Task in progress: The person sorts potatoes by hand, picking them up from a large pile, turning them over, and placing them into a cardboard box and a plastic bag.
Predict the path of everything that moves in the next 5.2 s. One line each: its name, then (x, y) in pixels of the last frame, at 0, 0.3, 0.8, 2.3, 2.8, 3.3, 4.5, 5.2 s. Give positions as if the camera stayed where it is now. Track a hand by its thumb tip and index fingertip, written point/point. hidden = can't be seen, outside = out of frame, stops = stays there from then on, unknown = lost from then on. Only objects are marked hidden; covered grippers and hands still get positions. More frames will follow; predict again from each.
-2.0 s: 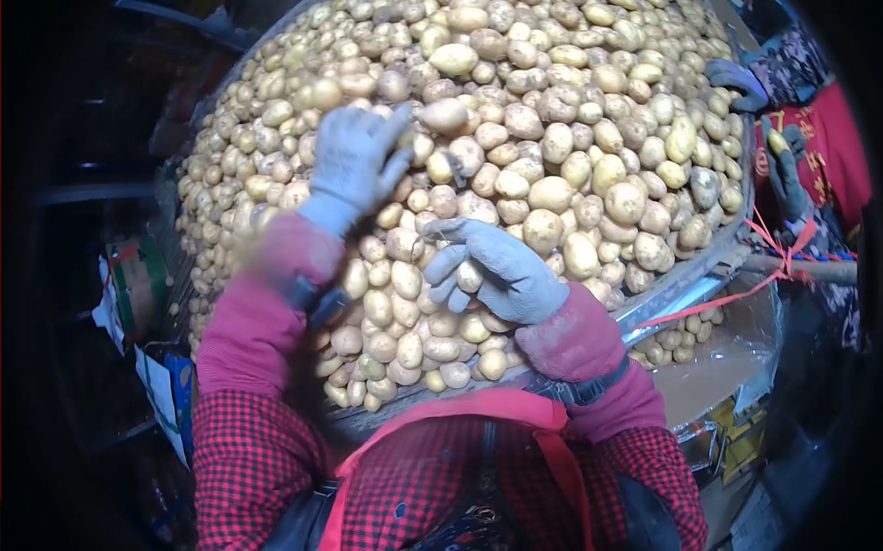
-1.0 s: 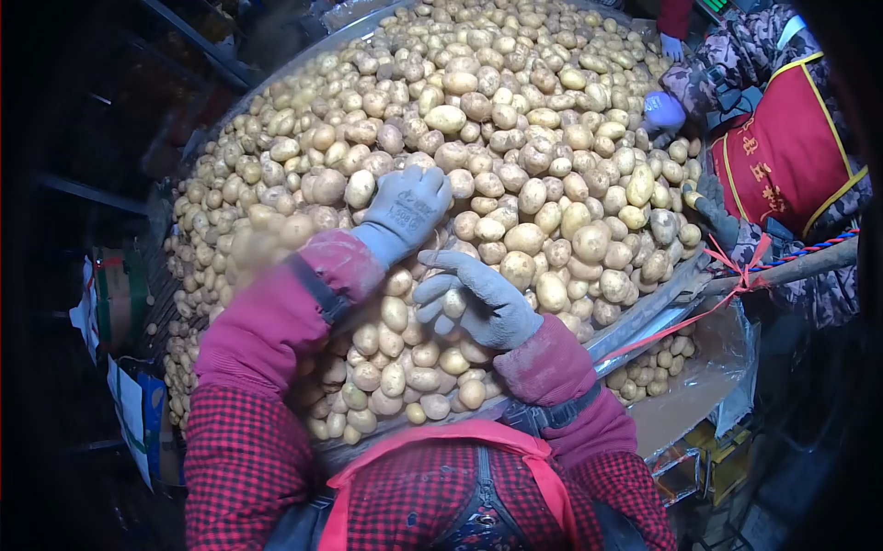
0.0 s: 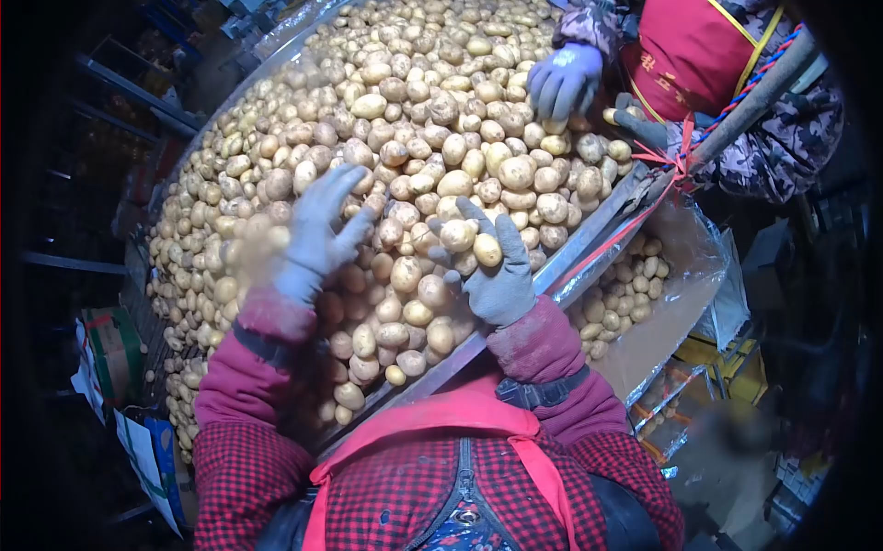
small round potato: (465, 263) (499, 264) (607, 328) hidden (683, 382) (514, 271) (418, 175) (421, 158)
yellow oval potato: (487, 249) (523, 256) (624, 322) hidden hidden hidden hidden hidden
pale blemished potato: (457, 234) (497, 233) (607, 303) hidden hidden hidden hidden hidden
left hand: (364, 212)/(360, 173) (350, 215)/(352, 189) (347, 211)/(348, 191) (338, 206)/(343, 189) (352, 213)/(352, 191) (396, 227)/(401, 187) (366, 140)/(375, 110) (362, 70)/(363, 49)
right hand: (455, 259)/(464, 202) (521, 234)/(507, 203) (654, 303)/(619, 275) (572, 523)/(572, 522) (702, 366)/(694, 340) (510, 256)/(491, 231) (419, 142)/(396, 137) (430, 129)/(402, 134)

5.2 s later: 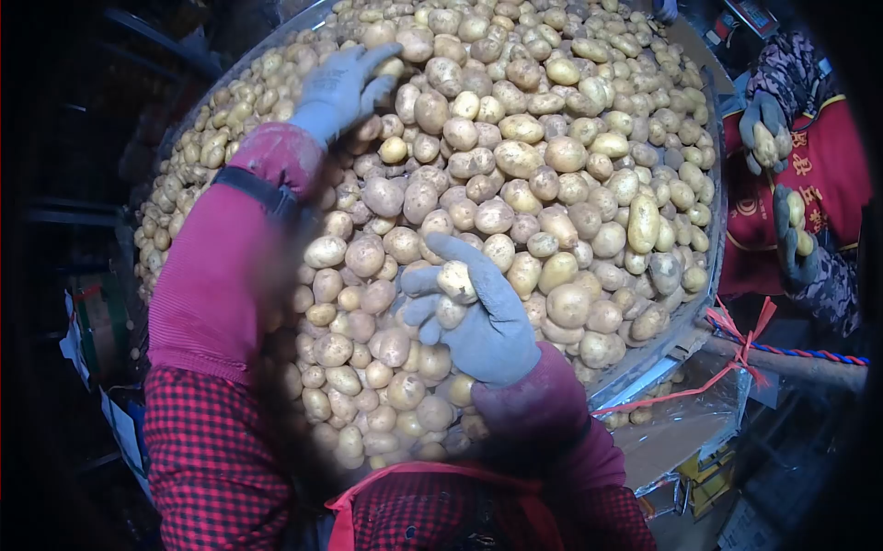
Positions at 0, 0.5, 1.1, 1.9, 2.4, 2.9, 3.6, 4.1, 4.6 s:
left hand: (388, 78)/(395, 45) (402, 205)/(452, 180) (411, 115)/(456, 101) (392, 73)/(416, 30) (437, 174)/(476, 109) (471, 128)/(496, 81) (388, 156)/(426, 113) (349, 109)/(371, 86) (367, 163)/(380, 129)
right hand: (472, 277)/(428, 241) (479, 269)/(427, 240) (473, 252)/(423, 237) (472, 256)/(420, 241) (465, 268)/(421, 246) (473, 260)/(419, 246) (462, 272)/(421, 246) (476, 259)/(421, 245) (476, 268)/(423, 246)

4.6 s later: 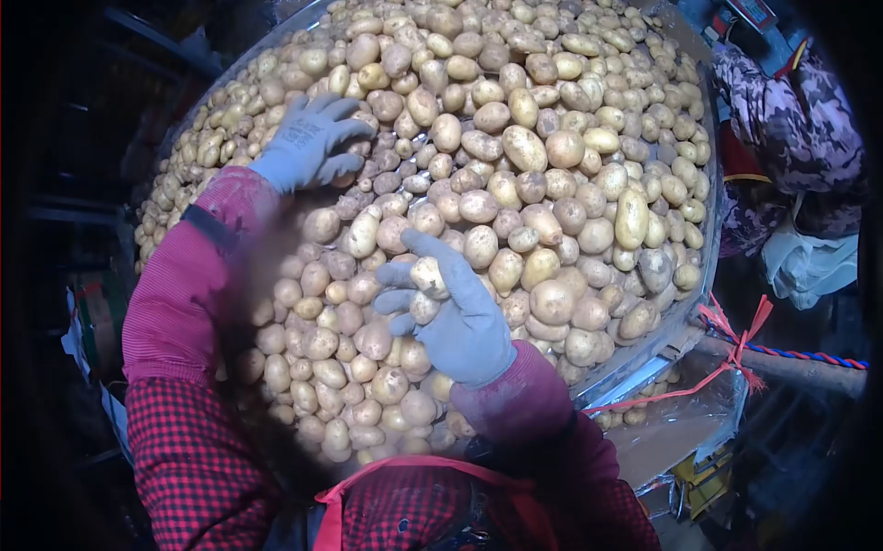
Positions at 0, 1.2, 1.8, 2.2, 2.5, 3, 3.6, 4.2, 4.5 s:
small round potato: (425, 307) (425, 306) (428, 308) (438, 303) (441, 304) (413, 314) (455, 319) stops
pale spotted potato: (430, 277) (430, 275) (433, 276) (446, 270) (452, 271) (439, 293) (452, 281) (460, 281) (453, 283)
left hand: (354, 160)/(366, 127) (407, 191)/(417, 155) (416, 188)/(423, 153) (388, 209)/(382, 185) (364, 277)/(364, 242) (433, 347)/(439, 258) (351, 164)/(349, 126) (386, 141)/(385, 99) (409, 222)/(420, 188)
right hand: (449, 262)/(402, 241) (419, 291)/(407, 233) (429, 276)/(406, 235) (467, 251)/(418, 225) (449, 273)/(424, 229) (387, 324)/(406, 239) (422, 299)/(415, 235) (427, 293)/(423, 227) (418, 302)/(412, 240)

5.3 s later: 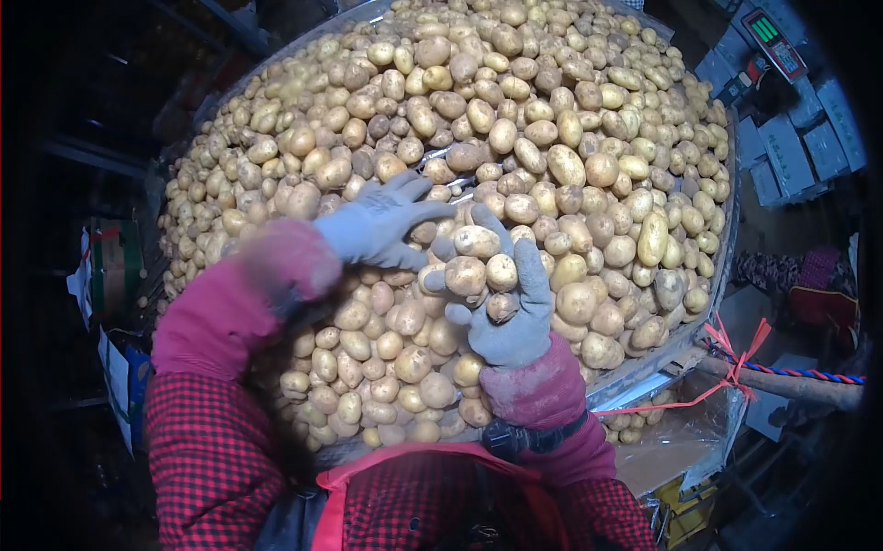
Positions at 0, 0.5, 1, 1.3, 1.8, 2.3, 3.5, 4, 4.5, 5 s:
small round potato: (501, 307) (497, 306) (494, 302) (496, 301) (506, 298) (503, 304) (563, 310) (563, 313) (565, 307) (563, 302)
pale spotted potato: (501, 273) (496, 273) (492, 271) (495, 269) (511, 265) (511, 271) (584, 282) (589, 284) (585, 279) (582, 275)
round brownish potato: (465, 275) (460, 278) (457, 275) (459, 274) (477, 263) (467, 274) (553, 280) (562, 286) (557, 276) (556, 268)
pale oblong potato: (476, 241) (471, 244) (468, 243) (471, 240) (491, 233) (497, 244) (582, 251) (587, 254) (584, 248) (582, 244)
small tan potato: hidden (433, 199) (431, 117) (429, 120) (426, 125) (474, 237) (550, 246) (556, 252) (554, 245) (553, 240)
left hand: (432, 248)/(446, 198) (438, 222)/(447, 196) (434, 130)/(433, 97) (416, 133)/(425, 99) (431, 127)/(426, 116) (468, 233)/(491, 219) (508, 217)/(542, 205) (519, 156)/(562, 154) (491, 230)/(520, 208) (425, 193)/(431, 189)
right hand: (477, 265)/(477, 216) (476, 265)/(471, 216) (507, 253)/(465, 220) (504, 263)/(474, 213) (540, 242)/(483, 209) (479, 262)/(489, 209) (625, 256)/(575, 205) (621, 253)/(581, 206) stops

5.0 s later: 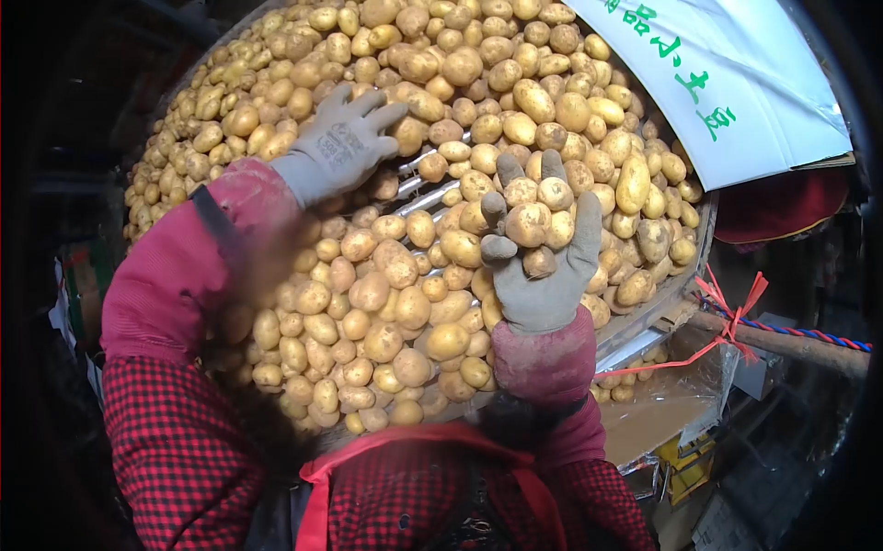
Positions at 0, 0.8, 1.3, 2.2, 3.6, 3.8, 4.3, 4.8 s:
small round potato: (538, 262) (544, 262) (539, 260) (525, 261) (503, 259) (522, 272) (510, 350) (602, 450)
pale spotted potato: (557, 230) (564, 229) (559, 227) (541, 226) (516, 225) (536, 236) (534, 316) (590, 455)
round brownish potato: (527, 223) (533, 220) (528, 220) (509, 223) (479, 227) (500, 238) (491, 315) (565, 455)
pale oblong potato: (555, 194) (563, 193) (556, 192) (535, 192) (506, 194) (527, 202) (527, 275) (602, 438)
small tan potato: (520, 193) (527, 191) (522, 191) (502, 195) hidden hidden hidden hidden
small yellow potato: hidden hidden hidden (460, 136) (490, 172) (497, 172) (492, 270) (591, 429)
left hand: (376, 156)/(382, 150) (408, 169)/(413, 161) (440, 189)/(453, 168) (459, 154)/(462, 123) (489, 187)/(477, 162) (499, 186)/(499, 143) (479, 296)/(496, 237) (577, 478)/(618, 448)
right hand: (593, 204)/(549, 156) (607, 204)/(555, 156) (602, 210)/(556, 162) (549, 218)/(527, 161) (478, 238)/(489, 164) (535, 218)/(520, 160) (556, 295)/(517, 235) (630, 443)/(613, 410)

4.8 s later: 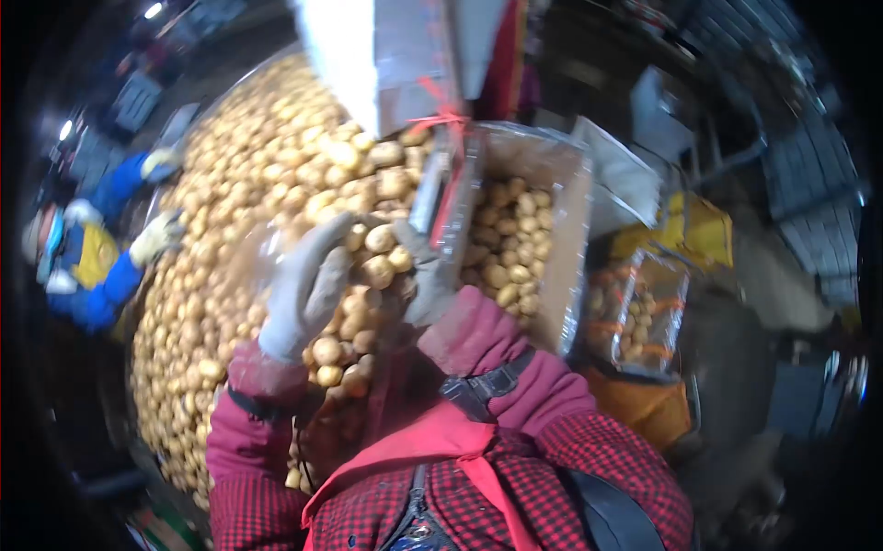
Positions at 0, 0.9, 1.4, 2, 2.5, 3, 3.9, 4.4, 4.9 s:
small round potato: (447, 258) (653, 263) hidden hidden hidden hidden hidden hidden hidden
pale spotted potato: (402, 258) (665, 251) hidden hidden hidden hidden hidden hidden hidden
round brownish potato: (378, 271) (653, 242) hidden hidden hidden hidden hidden hidden hidden
pale oblong potato: (381, 238) (667, 233) hidden hidden hidden hidden hidden hidden hidden
small yellow potato: (355, 238) (658, 225) hidden hidden hidden hidden hidden hidden hidden
left hand: (340, 256)/(344, 220) (434, 298)/(446, 257) (437, 290)/(443, 249) (340, 339)/(335, 303) (325, 261)/(327, 227) (290, 206)/(288, 176) (249, 227)/(231, 206) (284, 352)/(275, 296) (269, 270)/(263, 251)
right hand: (400, 220)/(362, 220) (683, 235)/(666, 218) (644, 196)/(643, 192) (381, 286)/(364, 240) (340, 250)/(307, 215) (298, 188)/(275, 169) (306, 310)/(285, 286) (321, 315)/(292, 309) (297, 239)/(285, 218)

